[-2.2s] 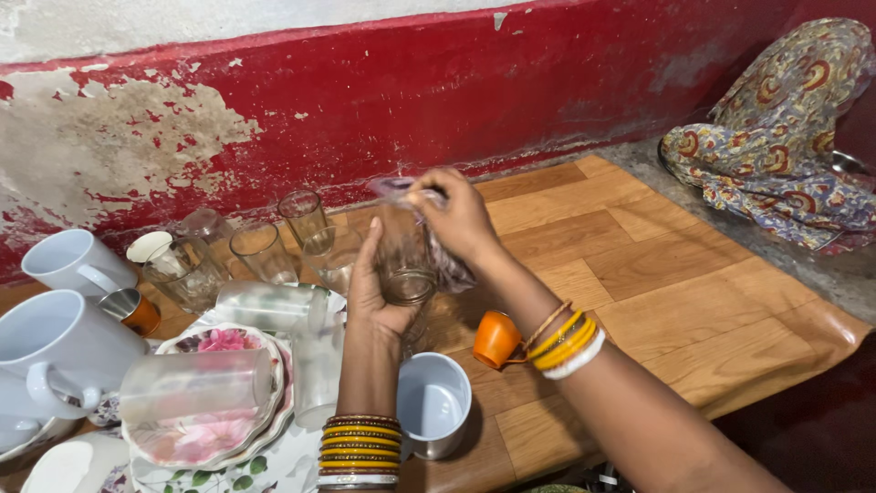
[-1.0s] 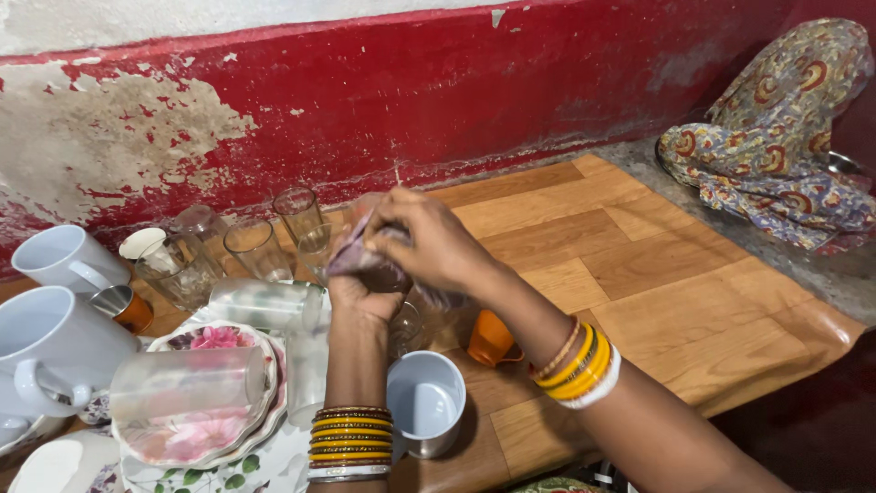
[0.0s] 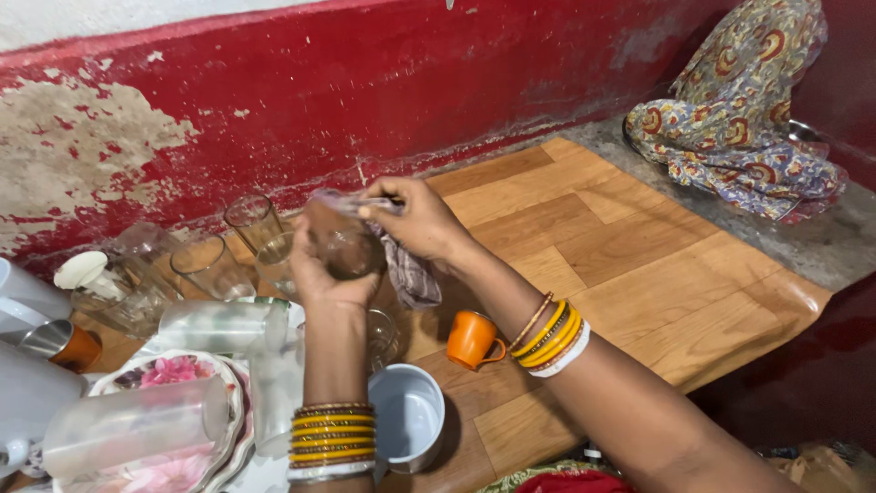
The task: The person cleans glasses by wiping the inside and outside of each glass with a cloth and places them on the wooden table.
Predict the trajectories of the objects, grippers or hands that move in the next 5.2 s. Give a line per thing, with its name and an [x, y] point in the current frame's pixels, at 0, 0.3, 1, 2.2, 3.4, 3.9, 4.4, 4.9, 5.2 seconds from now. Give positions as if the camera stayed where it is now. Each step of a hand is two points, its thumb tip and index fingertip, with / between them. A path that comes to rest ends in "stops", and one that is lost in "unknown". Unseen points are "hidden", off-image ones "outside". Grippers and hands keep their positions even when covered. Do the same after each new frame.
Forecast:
clear drinking glass: [342, 238] [345, 237] [351, 233] [359, 237] hidden [374, 251] [384, 232] stops
purple checked cloth: [402, 260] [309, 243] [394, 196] [364, 203] [348, 229] [391, 234] [428, 251] [349, 231] [430, 257]
left hand: [300, 214]/[325, 202] [305, 221]/[323, 206] [366, 220]/[337, 204] [340, 210]/[354, 202] [345, 222]/[361, 212] [342, 223]/[367, 224] [350, 207]/[377, 199] [350, 216]/[366, 210] [357, 201]/[384, 201]
right hand: [361, 212]/[361, 210] [327, 249]/[323, 229] [373, 164]/[381, 154] [359, 192]/[344, 173] [365, 238]/[355, 228] [381, 203]/[368, 199] [414, 207]/[398, 210] [369, 233]/[356, 225] [414, 210]/[397, 208]

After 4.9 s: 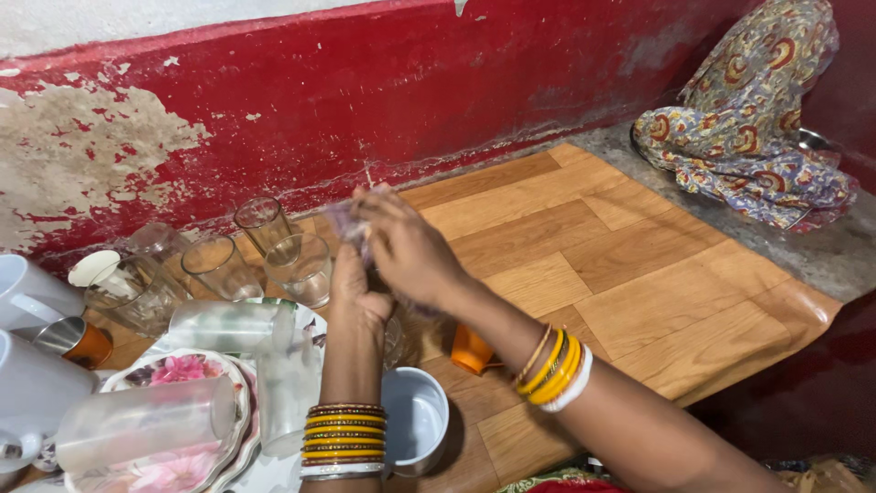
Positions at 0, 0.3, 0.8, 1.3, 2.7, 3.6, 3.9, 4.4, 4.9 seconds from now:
clear drinking glass: [395, 234] [396, 233] [380, 256] [380, 246] [391, 222] [366, 192] stops
clear drinking glass: [268, 230] [268, 230] [268, 230] [268, 230] [268, 230] [268, 230] [268, 230] [280, 214] [309, 189]
purple checked cloth: [359, 233] [438, 260] [394, 252] [396, 238] [425, 336] stops
left hand: [359, 218]/[375, 213] [367, 204]/[393, 204] [361, 221]/[383, 214] [357, 224]/[380, 214] [369, 213]/[393, 205] [342, 184]/[368, 187] [308, 180]/[320, 194] [295, 193]/[286, 194] [349, 191]/[282, 145]
right hand: [378, 236]/[365, 228] [422, 213]/[405, 212] [377, 206]/[359, 188] [395, 203]/[384, 179] [402, 256]/[379, 195] [379, 195]/[372, 161] [318, 193]/[312, 183] [289, 209]/[291, 214] [334, 177]/[334, 169]

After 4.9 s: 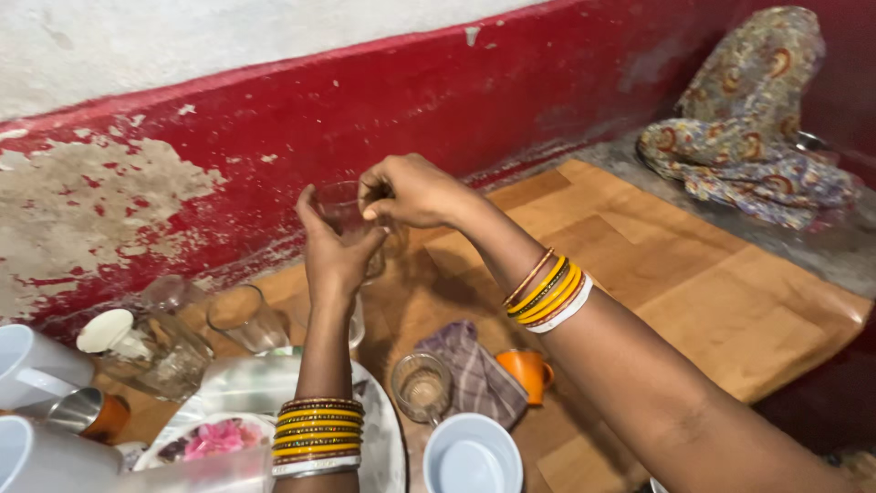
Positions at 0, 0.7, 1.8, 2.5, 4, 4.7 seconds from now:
clear drinking glass: [350, 230] [377, 284] [406, 312] [377, 300] [387, 282] [392, 263]
purple checked cloth: [472, 370] [455, 359] [444, 289] [409, 273] [404, 291] [448, 203]
left hand: [384, 227]/[312, 186] [400, 257]/[343, 251] [365, 275]/[395, 260] [352, 270]/[383, 258] [348, 253]/[373, 241] [421, 291]/[376, 237]
right hand: [371, 215]/[369, 206] [459, 379]/[453, 341] [422, 255]/[407, 252] [407, 264]/[392, 256] [421, 278]/[407, 258] [455, 187]/[477, 163]

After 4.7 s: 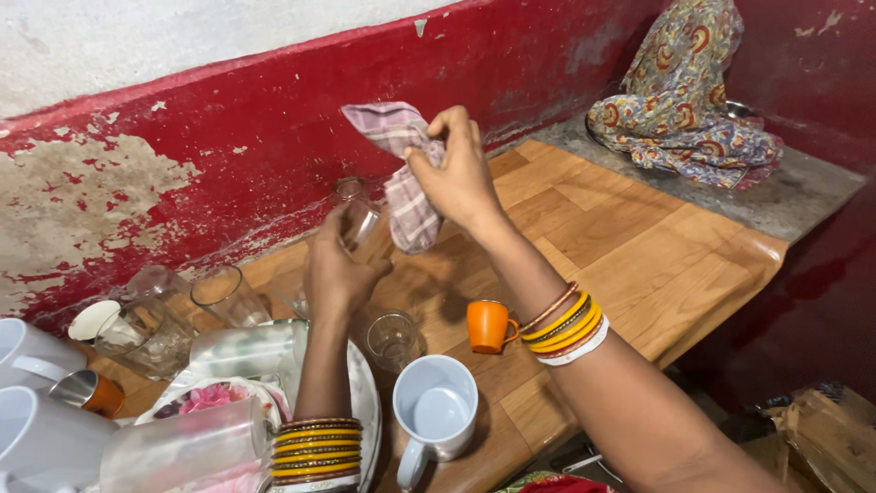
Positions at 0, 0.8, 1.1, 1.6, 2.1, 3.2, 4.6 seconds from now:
clear drinking glass: [360, 229] [365, 238] [356, 208] [375, 247] [362, 235] [359, 259] [347, 235]
purple checked cloth: [404, 167] [414, 261] [385, 230] [381, 264] [372, 259] [415, 176] [392, 247]
left hand: [389, 256]/[346, 212] [386, 269]/[389, 199] [338, 205]/[329, 193] [354, 225]/[344, 220] [331, 213]/[325, 215] [335, 225]/[364, 241] [323, 208]/[351, 207]
right hand: [413, 160]/[430, 138] [381, 251]/[364, 245] [400, 181]/[359, 196] [370, 318]/[362, 235] [351, 296]/[331, 249] [429, 144]/[421, 155] [373, 215]/[362, 208]

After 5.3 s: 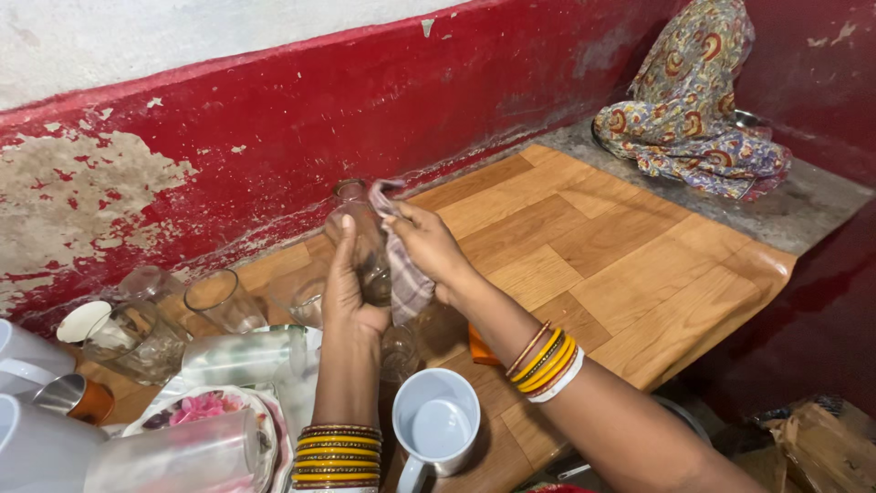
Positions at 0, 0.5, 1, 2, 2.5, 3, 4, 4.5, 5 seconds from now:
clear drinking glass: [361, 253] [358, 260] [347, 258] [362, 251] [372, 246] [378, 254] [395, 246] [392, 253] [398, 268]
purple checked cloth: [402, 257] [346, 223] [401, 230] [374, 211] [424, 230] [413, 250] [442, 241] [416, 232] [351, 233]
left hand: [342, 217]/[365, 213] [327, 229]/[357, 210] [309, 245]/[335, 229] [366, 223]/[375, 213] [354, 214]/[355, 208] [350, 232]/[372, 221] [355, 237]/[383, 220] [360, 244]/[387, 229] [359, 248]/[388, 241]
right hand: [387, 222]/[373, 207] [357, 245]/[353, 215] [399, 221]/[396, 199] [389, 224]/[385, 192] [415, 203]/[399, 200] [406, 228]/[391, 228] [437, 219]/[421, 220] [399, 209]/[384, 204] [380, 243]/[361, 226]

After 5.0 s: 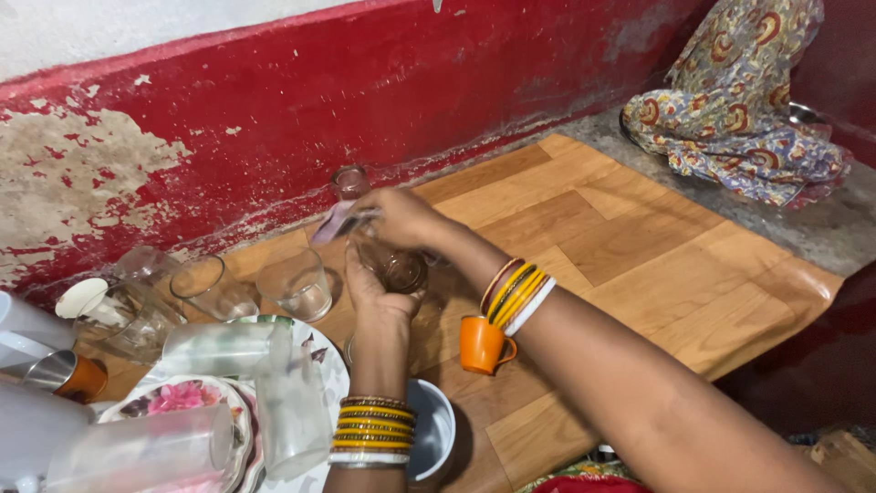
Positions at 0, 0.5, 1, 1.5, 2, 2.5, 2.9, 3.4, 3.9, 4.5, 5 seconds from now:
clear drinking glass: [390, 260] [398, 257] [368, 223] hidden hidden hidden [400, 231] [387, 232] [390, 233] [370, 240] [365, 236]
purple checked cloth: [338, 222] [345, 215] [320, 170] [354, 190] [370, 203] [382, 205] [446, 208] [444, 201] [415, 209] [374, 193] [393, 214]
left hand: [348, 238]/[382, 230] [354, 231]/[391, 225] [324, 184]/[358, 168] [340, 184]/[363, 179] [355, 202]/[381, 190] [402, 213]/[428, 206] [379, 197]/[402, 205] [350, 226]/[383, 210] [365, 212]/[387, 203] [340, 229]/[372, 217] [332, 220]/[357, 209]
right hand: [369, 234]/[350, 216] [371, 232]/[356, 208] [351, 180]/[335, 161] [372, 185]/[358, 168] [388, 196]/[374, 180] [402, 223]/[393, 195] [448, 188]/[436, 169] [440, 170]/[426, 164] [412, 206]/[397, 190] [392, 204]/[373, 178] [392, 204]/[376, 189]

